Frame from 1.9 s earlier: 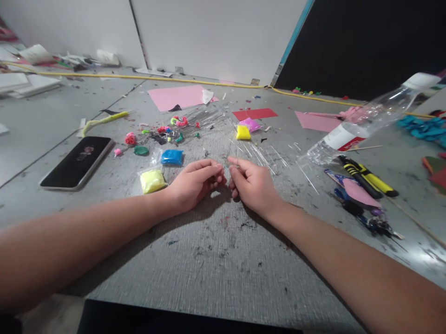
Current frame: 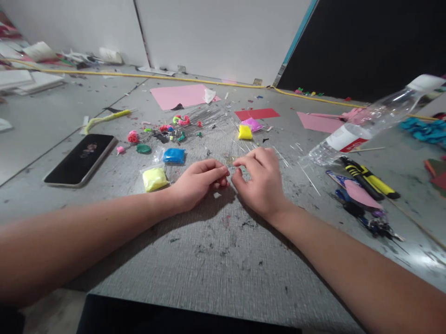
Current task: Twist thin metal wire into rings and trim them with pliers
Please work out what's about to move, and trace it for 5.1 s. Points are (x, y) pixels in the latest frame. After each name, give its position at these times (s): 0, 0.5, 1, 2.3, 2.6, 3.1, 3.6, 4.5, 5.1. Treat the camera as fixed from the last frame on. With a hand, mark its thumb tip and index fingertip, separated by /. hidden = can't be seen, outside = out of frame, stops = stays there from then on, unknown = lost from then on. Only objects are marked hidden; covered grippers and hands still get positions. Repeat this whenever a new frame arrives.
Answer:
left hand: (229, 169)/(224, 177) (225, 166)/(226, 173) (217, 158)/(226, 168) (226, 165)/(222, 171) (226, 165)/(221, 171) (228, 168)/(224, 175) (226, 165)/(225, 171) stops

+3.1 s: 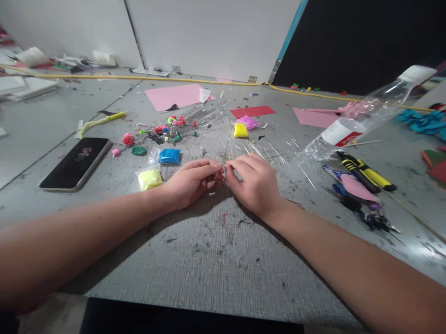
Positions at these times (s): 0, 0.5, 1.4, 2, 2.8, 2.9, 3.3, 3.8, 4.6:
left hand: (222, 167)/(218, 174) (220, 164)/(219, 170) (219, 163)/(218, 170) (220, 163)/(216, 171) (221, 164)/(218, 168) (220, 163)/(218, 167) (218, 160)/(219, 169) (224, 167)/(218, 176) (216, 161)/(223, 162)
right hand: (227, 167)/(224, 173) (228, 166)/(222, 168) (229, 167)/(224, 169) (231, 167)/(226, 168) (227, 166)/(225, 168) (228, 165)/(224, 167) (228, 166)/(219, 166) (225, 168)/(219, 165) (231, 158)/(230, 165)

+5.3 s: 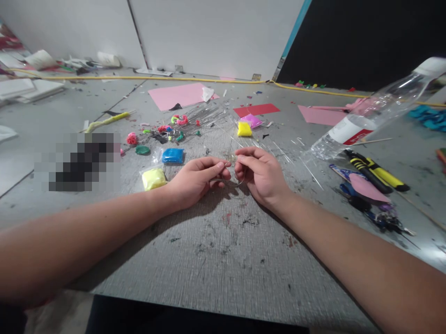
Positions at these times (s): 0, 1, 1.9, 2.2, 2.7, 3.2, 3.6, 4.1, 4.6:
thin silver metal wire: (232, 170) (228, 169) (232, 164) (229, 158) (228, 157) (227, 159) (228, 161) (228, 165) (227, 165)
left hand: (227, 163)/(229, 166) (229, 166)/(227, 169) (220, 160)/(221, 158) (223, 159)/(222, 163) (225, 159)/(222, 165) (226, 161)/(221, 167) (227, 168)/(224, 170) (222, 161)/(219, 163) (222, 158)/(215, 168)
right hand: (237, 156)/(237, 154) (235, 160)/(231, 159) (235, 156)/(235, 166) (234, 158)/(232, 166) (235, 157)/(229, 162) (234, 159)/(228, 165) (231, 157)/(233, 165) (236, 156)/(234, 170) (234, 158)/(245, 177)

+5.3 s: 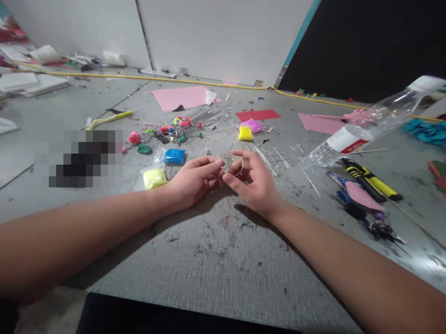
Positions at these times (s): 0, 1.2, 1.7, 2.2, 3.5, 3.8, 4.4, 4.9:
thin silver metal wire: (235, 167) (234, 175) (240, 177) (242, 179) (236, 175) stops
left hand: (223, 161)/(221, 166) (228, 170)/(223, 171) (233, 180)/(229, 183) (233, 183)/(230, 184) (229, 170)/(223, 174) (230, 172)/(225, 175) (231, 172)/(225, 176) (229, 168)/(225, 170)
right hand: (222, 177)/(231, 155) (238, 156)/(231, 159) (244, 158)/(241, 171) (244, 155)/(240, 172) (248, 159)/(250, 169) (244, 150)/(249, 175) (243, 155)/(249, 175) (245, 148)/(243, 175)

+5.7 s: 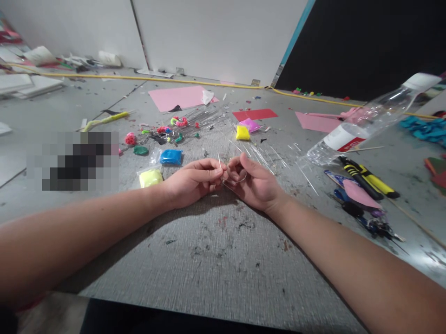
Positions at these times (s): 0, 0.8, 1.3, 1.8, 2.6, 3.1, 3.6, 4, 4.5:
thin silver metal wire: (234, 177) (227, 172) (225, 166) (226, 178) (231, 175) (231, 179) (229, 173) (224, 172) (222, 177)
left hand: (225, 172)/(221, 173) (228, 172)/(225, 174) (228, 170)/(223, 174) (222, 164)/(221, 168) (221, 165)/(222, 169) (221, 165)/(220, 170) (221, 164)/(221, 168) (220, 164)/(218, 171) (220, 167)/(216, 173)
right hand: (242, 152)/(232, 168) (228, 162)/(227, 169) (236, 159)/(230, 165) (216, 191)/(223, 173) (226, 174)/(227, 175) (224, 176)/(224, 180) (225, 174)/(233, 174) (222, 175)/(229, 175) (222, 178)/(237, 180)

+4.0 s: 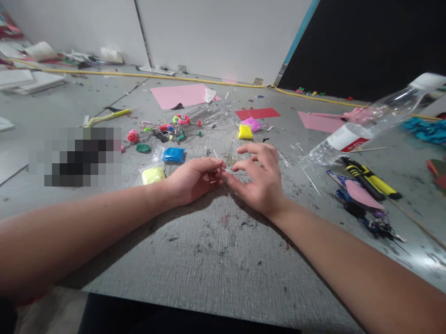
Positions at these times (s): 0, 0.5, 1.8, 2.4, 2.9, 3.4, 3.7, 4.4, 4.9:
thin silver metal wire: (227, 170) (225, 175) (223, 178) (222, 177) (224, 177) (223, 180) (222, 177) (225, 181) (225, 179)
left hand: (223, 162)/(221, 168) (223, 165)/(219, 171) (222, 167)/(219, 174) (220, 167)/(216, 174) (220, 167)/(215, 174) (220, 167)/(215, 176) (220, 167)/(215, 175) (221, 168)/(216, 177) (225, 168)/(222, 179)
right hand: (225, 173)/(233, 173) (225, 176)/(241, 178) (231, 190)/(231, 179) (234, 183)/(235, 183) (235, 175)/(230, 178) (230, 183)/(232, 183) (230, 181)/(230, 182) (224, 184)/(231, 183) (225, 181)/(237, 186)

